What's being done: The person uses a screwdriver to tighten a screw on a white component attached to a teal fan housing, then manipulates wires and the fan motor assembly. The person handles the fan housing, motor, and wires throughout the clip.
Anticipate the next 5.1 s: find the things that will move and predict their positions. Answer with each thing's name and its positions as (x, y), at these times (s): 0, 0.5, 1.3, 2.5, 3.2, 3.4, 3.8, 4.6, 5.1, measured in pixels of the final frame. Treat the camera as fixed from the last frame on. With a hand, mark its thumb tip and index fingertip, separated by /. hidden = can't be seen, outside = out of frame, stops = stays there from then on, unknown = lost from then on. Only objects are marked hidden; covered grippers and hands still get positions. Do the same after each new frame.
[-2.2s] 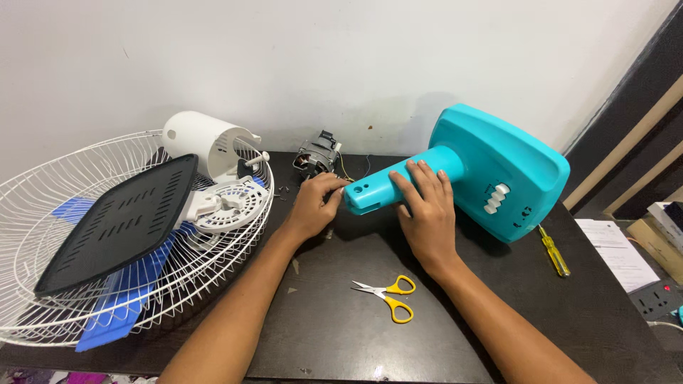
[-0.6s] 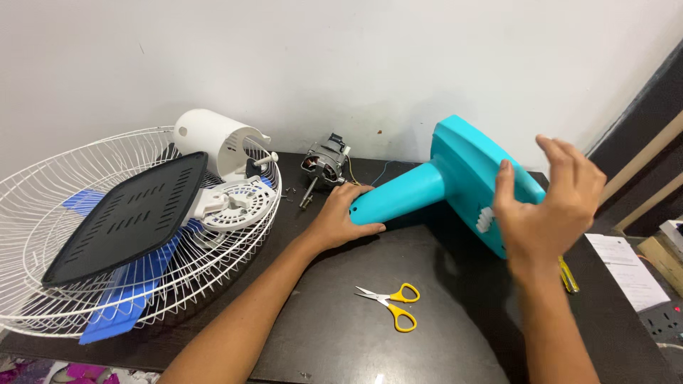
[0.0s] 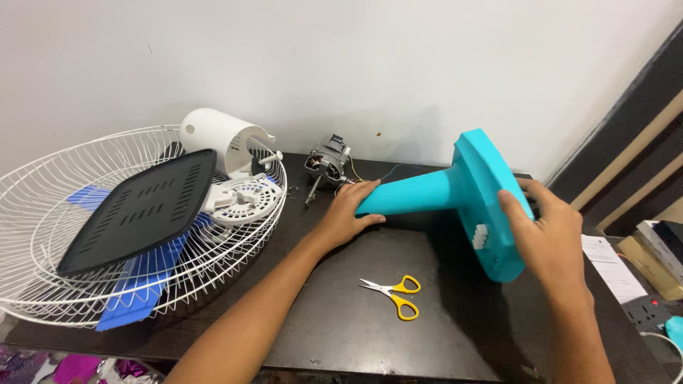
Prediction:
teal fan base housing: (466, 197) (463, 226) (467, 234) (471, 234) (480, 229) (499, 233) stops
bundle of motor wires: (357, 174) (357, 174) (357, 174) (357, 174) (386, 155) (388, 161) (410, 164) (400, 171) (397, 175)
left hand: (383, 222)/(377, 180) (376, 220)/(366, 181) (366, 220)/(364, 176) (384, 209)/(398, 174) (379, 183)/(385, 170) (379, 176)/(381, 165) (403, 172)/(394, 167) (375, 167)/(395, 165) (390, 185)/(389, 172)
right hand: (502, 193)/(508, 180) (492, 208)/(509, 199) (525, 196)/(491, 182) (537, 177)/(504, 188) (563, 183)/(512, 188) (582, 193)/(516, 193) (581, 192)/(519, 194) (577, 187)/(519, 195) (572, 188)/(517, 194)

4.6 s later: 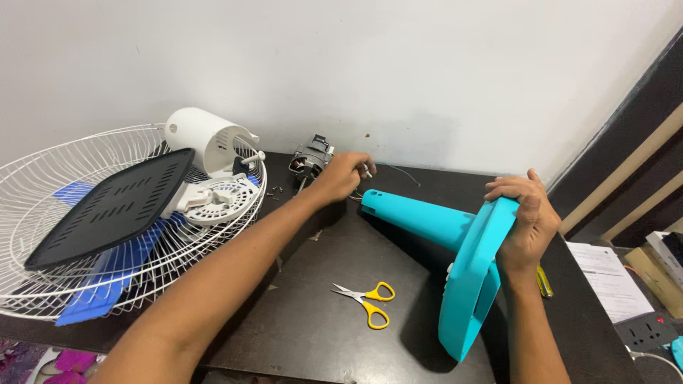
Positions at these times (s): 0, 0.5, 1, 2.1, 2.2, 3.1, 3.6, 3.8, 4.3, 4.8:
teal fan base housing: (462, 245) (464, 245) (475, 250) (524, 243) (525, 243) (514, 244) (513, 242) (513, 243) (520, 245) (510, 242)
bundle of motor wires: (364, 177) (361, 185) (355, 182) (353, 186) (352, 186) (348, 187) (349, 186) (350, 186) (362, 190) (355, 191)
left hand: (352, 172)/(373, 170) (364, 191)/(364, 177) (344, 178)/(344, 181) (331, 173)/(334, 163) (331, 173)/(334, 160) (327, 170)/(333, 159) (330, 171)/(339, 161) (332, 174)/(339, 167) (349, 181)/(363, 182) (361, 180)/(356, 181)
right hand: (540, 196)/(489, 203) (536, 198)/(488, 202) (549, 194)/(495, 204) (594, 201)/(537, 211) (594, 200)/(537, 210) (572, 222)/(578, 186) (574, 214)/(576, 180) (580, 212)/(571, 180) (596, 208)/(543, 203) (558, 220)/(580, 186)

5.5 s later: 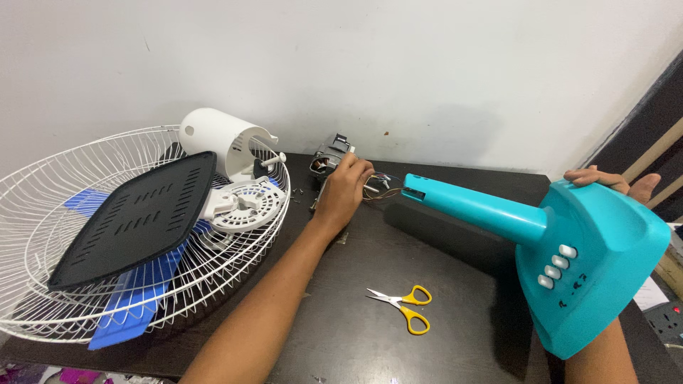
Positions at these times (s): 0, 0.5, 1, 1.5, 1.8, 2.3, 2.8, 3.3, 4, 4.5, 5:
left hand: (373, 171)/(371, 171) (366, 166)/(366, 168) (356, 168)/(356, 173) (387, 180)/(385, 183) (375, 174)/(372, 179) (384, 179)/(378, 185) (366, 175)/(364, 179) (383, 183)/(381, 185) (387, 178)/(391, 177) (392, 186)/(394, 184) (397, 186)/(391, 183)
right hand: (637, 210)/(602, 181) (616, 214)/(636, 179) (617, 214)/(630, 179) (611, 215)/(632, 184) (612, 215)/(635, 181) (610, 216)/(632, 180) (606, 215)/(635, 182) (611, 214)/(629, 178) (604, 220)/(635, 180) (603, 218)/(636, 180) (624, 216)/(599, 192)

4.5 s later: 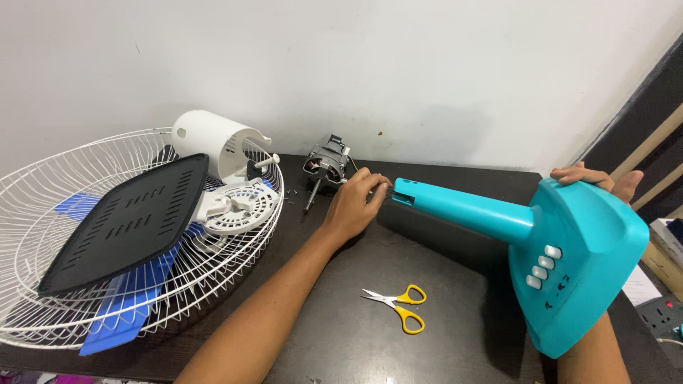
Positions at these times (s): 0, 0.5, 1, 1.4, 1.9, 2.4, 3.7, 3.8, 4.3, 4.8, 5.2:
teal fan base housing: (545, 239) (556, 238) (554, 239) (555, 238) (543, 238) (524, 245) (526, 253) (525, 251) (523, 250) (513, 245) (510, 227)
bundle of motor wires: (384, 190) (380, 185) (379, 187) (378, 189) (380, 192) (372, 182) (370, 183) (370, 182) (368, 182) (368, 181) (363, 177)
left hand: (385, 187)/(387, 184) (390, 187)/(384, 184) (379, 183)/(370, 186) (387, 191)/(382, 188) (387, 188)/(389, 187) (385, 198)/(388, 192) (383, 205)/(385, 201) (385, 210)/(387, 203) (395, 231)/(384, 206) (392, 225)/(383, 202) (396, 210)/(379, 192)
right hand: (594, 216)/(626, 178) (615, 214)/(590, 191) (623, 213)/(614, 171) (604, 215)/(615, 175) (590, 213)/(619, 175) (603, 188)/(539, 194) (619, 200)/(536, 199) (619, 199)/(536, 199) (605, 198)/(537, 194) (580, 188)/(557, 179) (578, 200)/(574, 165)

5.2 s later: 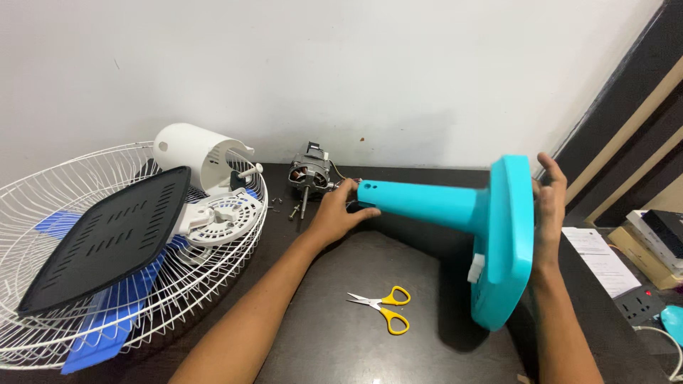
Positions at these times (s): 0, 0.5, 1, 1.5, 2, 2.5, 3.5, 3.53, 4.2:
teal fan base housing: (485, 224) (468, 190) (459, 161) (457, 158) stops
bundle of motor wires: (346, 181) (339, 186) (349, 187) (359, 188) (355, 186) (352, 187) (369, 178) stops
left hand: (378, 212)/(362, 196) (367, 187)/(344, 180) (377, 182)/(351, 180) (391, 192)/(363, 188) (383, 187)/(359, 180) (341, 174)/(347, 177) (366, 172)/(363, 163) stops
right hand: (543, 195)/(541, 163) (543, 180)/(530, 173) (496, 189)/(536, 164) (501, 180)/(547, 159) (388, 184)/(393, 150) (385, 186)/(387, 155) (401, 180)/(413, 152) stops

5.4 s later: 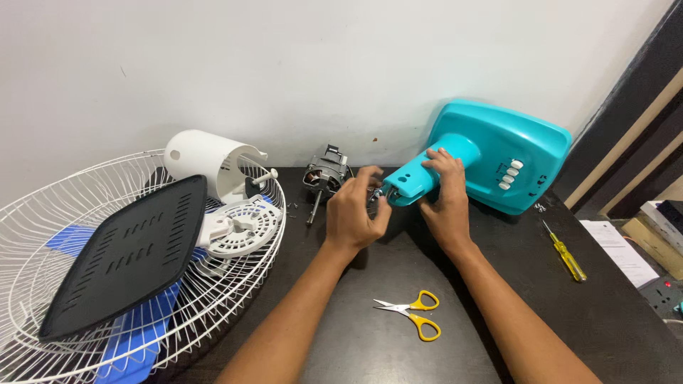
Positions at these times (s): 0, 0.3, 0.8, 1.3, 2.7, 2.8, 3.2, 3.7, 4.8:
teal fan base housing: (482, 157) (485, 158) (490, 157) (490, 159) (497, 160) (497, 160) (493, 161) (493, 161) (484, 160)
bundle of motor wires: (380, 193) (383, 193) (383, 196) (376, 200) (381, 201) (380, 201) (379, 204) (374, 206) (372, 215)
left hand: (382, 196)/(380, 173) (375, 189)/(373, 198) (380, 186)/(381, 183) (366, 191)/(372, 180) (375, 194)/(382, 183) (373, 193)/(379, 183) (377, 188)/(370, 172) (375, 195)/(362, 160) (374, 206)/(384, 191)
right hand: (413, 194)/(426, 163) (415, 192)/(426, 165) (416, 195)/(425, 165) (420, 197)/(421, 168) (418, 194)/(426, 167) (418, 195)/(426, 167) (422, 198)/(422, 169) (420, 200)/(423, 171) (418, 205)/(413, 194)

